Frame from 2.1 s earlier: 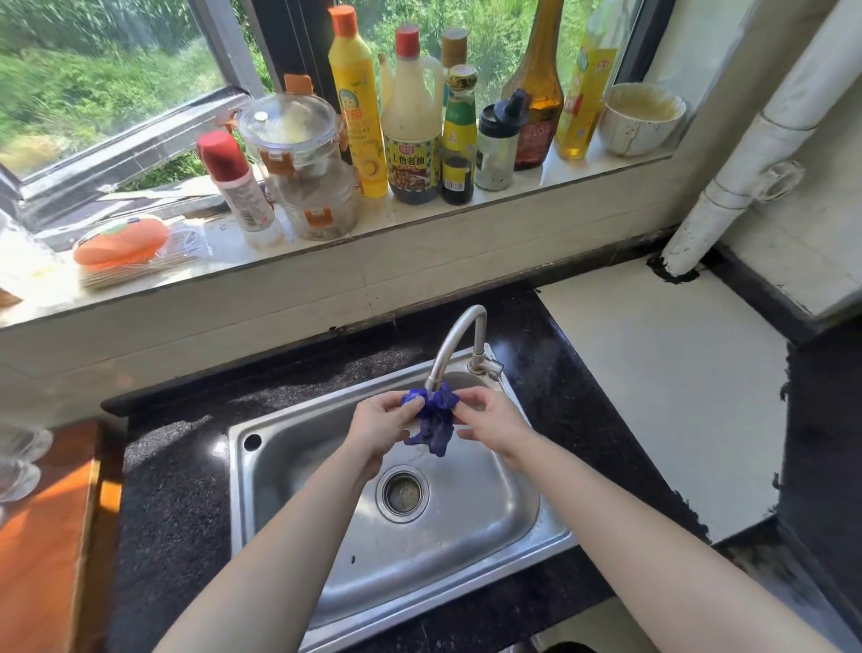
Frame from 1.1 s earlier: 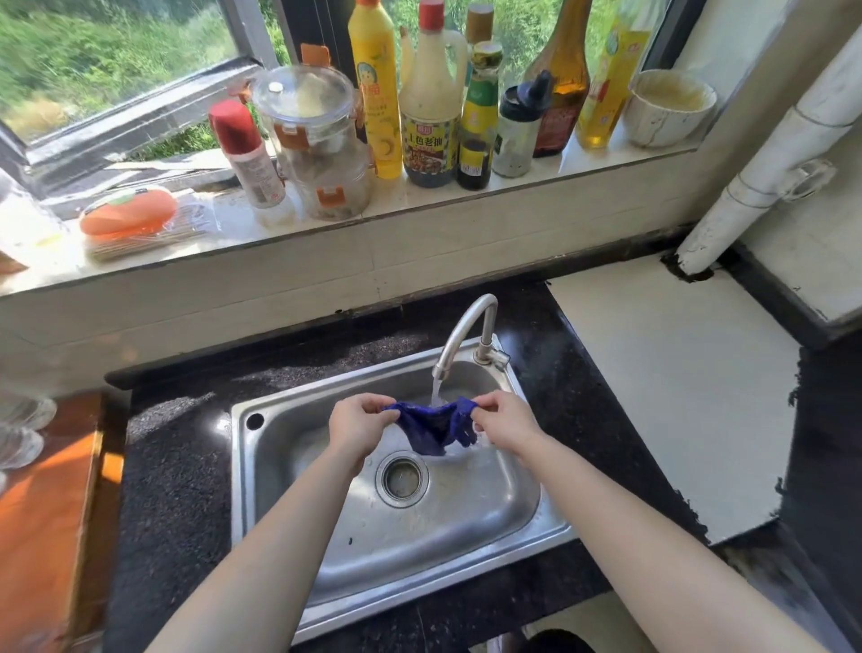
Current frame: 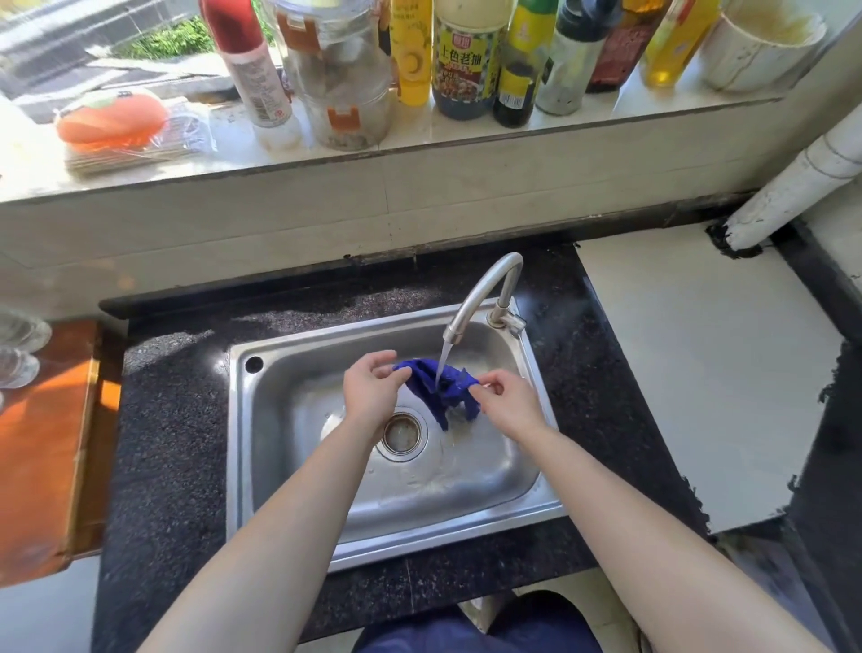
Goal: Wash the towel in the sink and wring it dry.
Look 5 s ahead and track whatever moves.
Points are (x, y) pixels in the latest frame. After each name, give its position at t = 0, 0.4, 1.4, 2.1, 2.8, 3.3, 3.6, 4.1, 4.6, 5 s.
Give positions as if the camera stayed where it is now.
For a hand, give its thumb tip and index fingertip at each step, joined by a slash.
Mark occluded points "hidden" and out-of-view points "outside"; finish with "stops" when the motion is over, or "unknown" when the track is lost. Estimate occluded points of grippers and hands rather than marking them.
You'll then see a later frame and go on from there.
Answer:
blue towel: (439, 389) (404, 385) (403, 390) (456, 396) (460, 441) (458, 423) (458, 423) (448, 421) (456, 439) (419, 426)
left hand: (407, 371)/(396, 356) (370, 367)/(360, 352) (373, 369)/(361, 353) (420, 392)/(415, 375) (437, 432)/(432, 416) (429, 414)/(401, 383) (430, 420)/(403, 388) (430, 425)/(414, 409) (439, 440)/(436, 439) (406, 434)/(416, 425)
right hand: (472, 387)/(473, 385) (438, 371)/(440, 367) (436, 375)/(438, 375) (488, 385)/(491, 386) (491, 421)/(489, 406) (504, 330)/(514, 329) (512, 311)/(516, 323) (467, 405)/(465, 383) (465, 446)/(468, 440) (440, 436)/(417, 409)

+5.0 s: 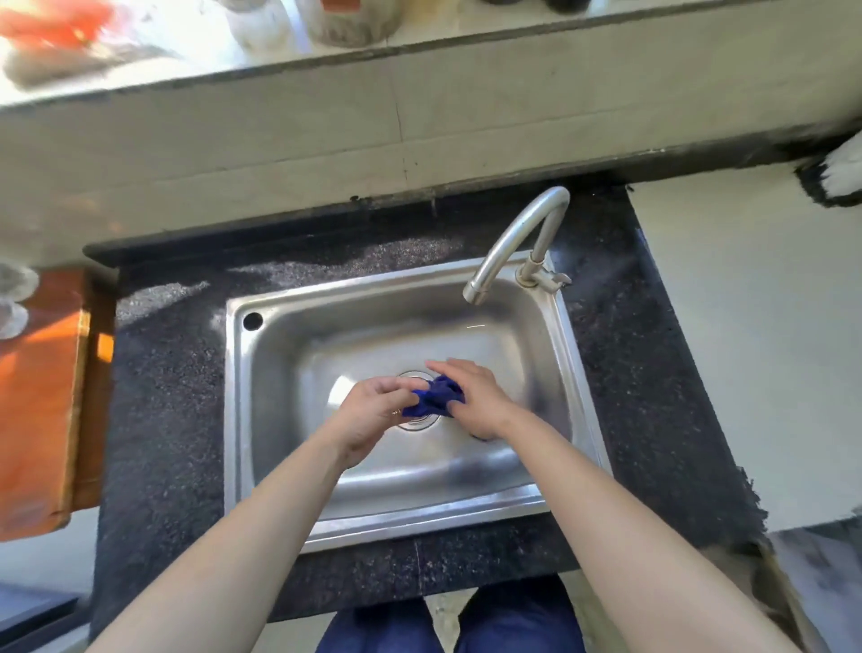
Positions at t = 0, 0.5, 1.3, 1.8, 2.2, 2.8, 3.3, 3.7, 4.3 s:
blue towel: (432, 396) (294, 392) (223, 387) (315, 397) (382, 432) (392, 433) (368, 420) (349, 469) (363, 385)
left hand: (417, 404)/(428, 395) (262, 323)/(254, 303) (254, 306)/(264, 271) (263, 309)/(270, 271) (296, 341)/(286, 313) (308, 353)/(326, 369) (340, 355)/(351, 373) (347, 361)/(356, 368) (374, 421)/(356, 320)
right hand: (456, 406)/(431, 375) (345, 367)/(373, 369) (416, 371)/(411, 356) (320, 448)/(372, 377) (474, 410)/(456, 420) (508, 320)/(490, 346) (428, 363)/(410, 372) (345, 419)/(336, 385) (373, 332)/(358, 325)

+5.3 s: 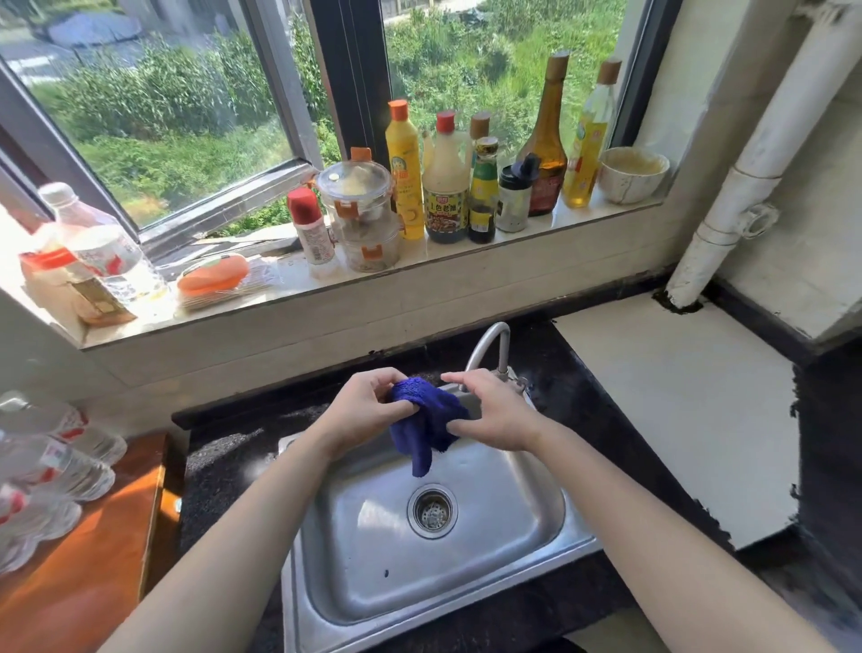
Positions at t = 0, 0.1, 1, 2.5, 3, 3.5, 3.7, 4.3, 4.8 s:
blue towel: (424, 417) (427, 418) (424, 417) (426, 457) (421, 442) (410, 441) (410, 446) (398, 446) (394, 423)
left hand: (412, 409)/(414, 401) (415, 411)/(420, 402) (431, 391)/(425, 372) (413, 467)/(400, 448) (412, 461)/(418, 434) (403, 455)/(406, 442) (398, 460)/(400, 438) (389, 436)/(394, 432) (384, 416)/(389, 411)
right hand: (452, 427)/(443, 378) (440, 427)/(427, 390) (453, 436)/(428, 419) (451, 477)/(435, 431) (443, 448)/(464, 441) (428, 456)/(447, 442) (428, 469)/(428, 440) (411, 449)/(418, 435) (405, 430)/(416, 418)

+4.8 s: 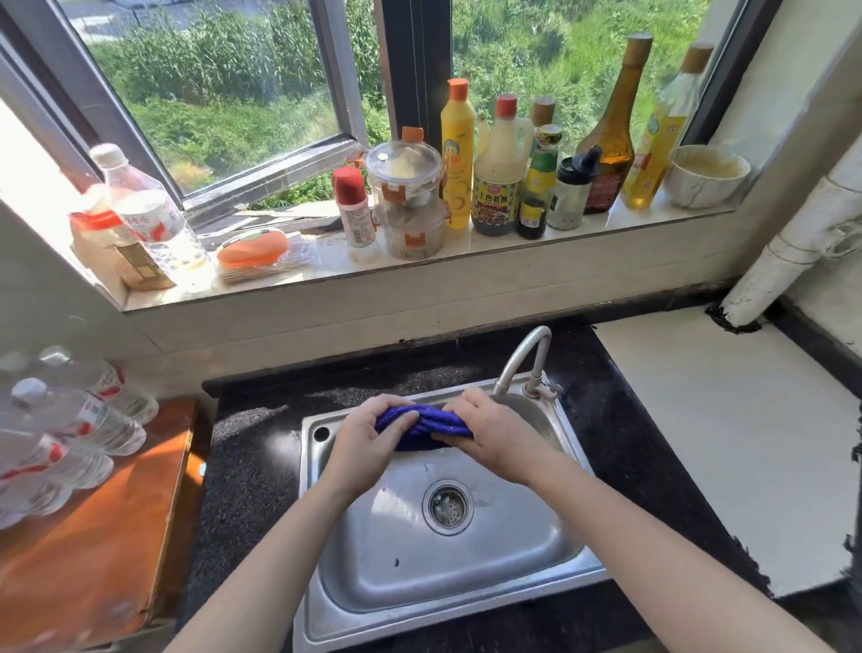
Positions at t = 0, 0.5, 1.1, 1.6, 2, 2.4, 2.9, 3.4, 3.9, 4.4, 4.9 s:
blue towel: (423, 424) (416, 367) (420, 413) (418, 427) (420, 424) (422, 424) (421, 428) (428, 446) (419, 439) (420, 463) (420, 446)
left hand: (413, 416)/(419, 411) (404, 361)/(403, 351) (411, 398)/(408, 397) (411, 445)/(405, 421) (410, 426)/(408, 415) (412, 422)/(411, 416) (407, 414)/(407, 424) (415, 426)/(406, 440) (403, 427)/(401, 428) (407, 422)/(393, 460) (395, 424)/(381, 431)
right hand: (434, 433)/(445, 420) (433, 366)/(441, 359) (434, 395)/(458, 407) (436, 437)/(441, 418) (431, 433)/(448, 419) (429, 436)/(454, 430) (433, 434)/(432, 414) (442, 425)/(466, 444) (435, 437)/(439, 417) (434, 439)/(454, 454) (437, 468)/(448, 422)

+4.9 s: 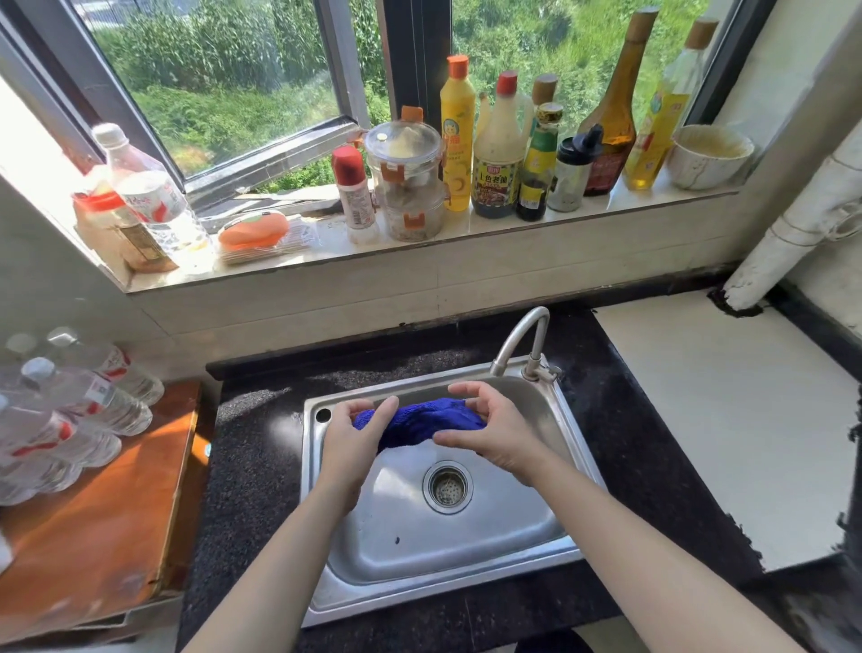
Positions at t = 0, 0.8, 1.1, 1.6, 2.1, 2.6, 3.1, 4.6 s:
blue towel: (419, 421) (422, 411) (432, 429) (449, 443) (421, 416) (442, 432) (452, 447) (450, 462)
left hand: (394, 400)/(381, 407) (392, 383)/(393, 409) (411, 403)/(398, 422) (434, 416)/(421, 426) (395, 396)/(388, 407) (435, 436)/(412, 435) (437, 458)/(423, 455) (450, 491)/(444, 486)
right hand: (435, 442)/(447, 398) (432, 375)/(453, 386) (446, 372)/(441, 370) (459, 391)/(444, 387) (454, 409)/(459, 376) (454, 381)/(465, 392) (445, 390)/(470, 407) (446, 392)/(475, 407)

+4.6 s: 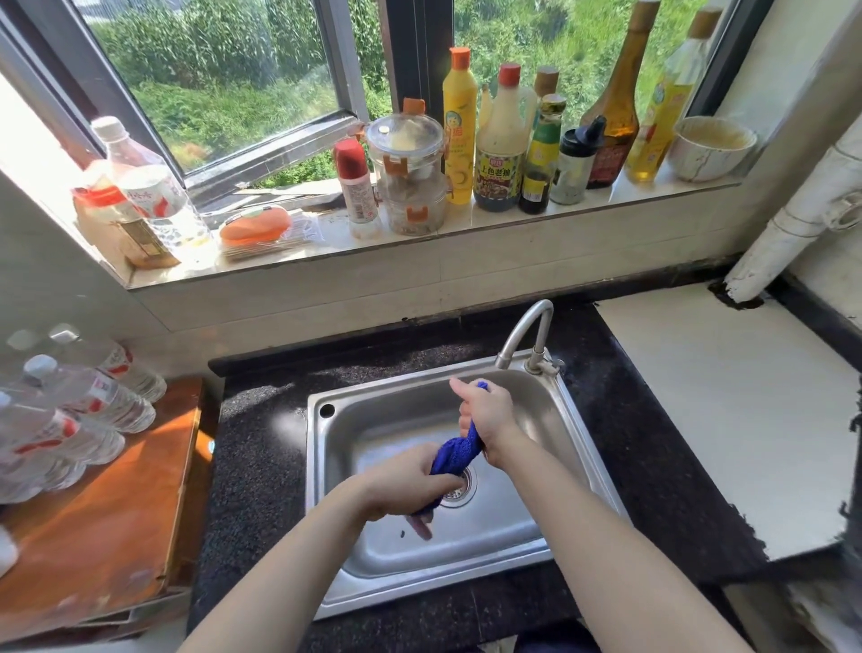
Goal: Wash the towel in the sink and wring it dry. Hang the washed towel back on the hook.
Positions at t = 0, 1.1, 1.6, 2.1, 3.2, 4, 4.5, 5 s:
blue towel: (457, 455) (427, 436) (432, 427) (426, 445) (400, 444) (325, 513) outside hidden
left hand: (457, 484)/(451, 478) (418, 451)/(418, 446) (421, 438)/(435, 430) (427, 454)/(414, 451) (371, 444)/(358, 421) (286, 554)/(261, 527) outside unknown
right hand: (451, 385)/(480, 400) (451, 386)/(439, 385) (457, 361)/(461, 378) (448, 375)/(451, 390) (434, 456)/(430, 428) (310, 447)/(315, 456) outside unknown

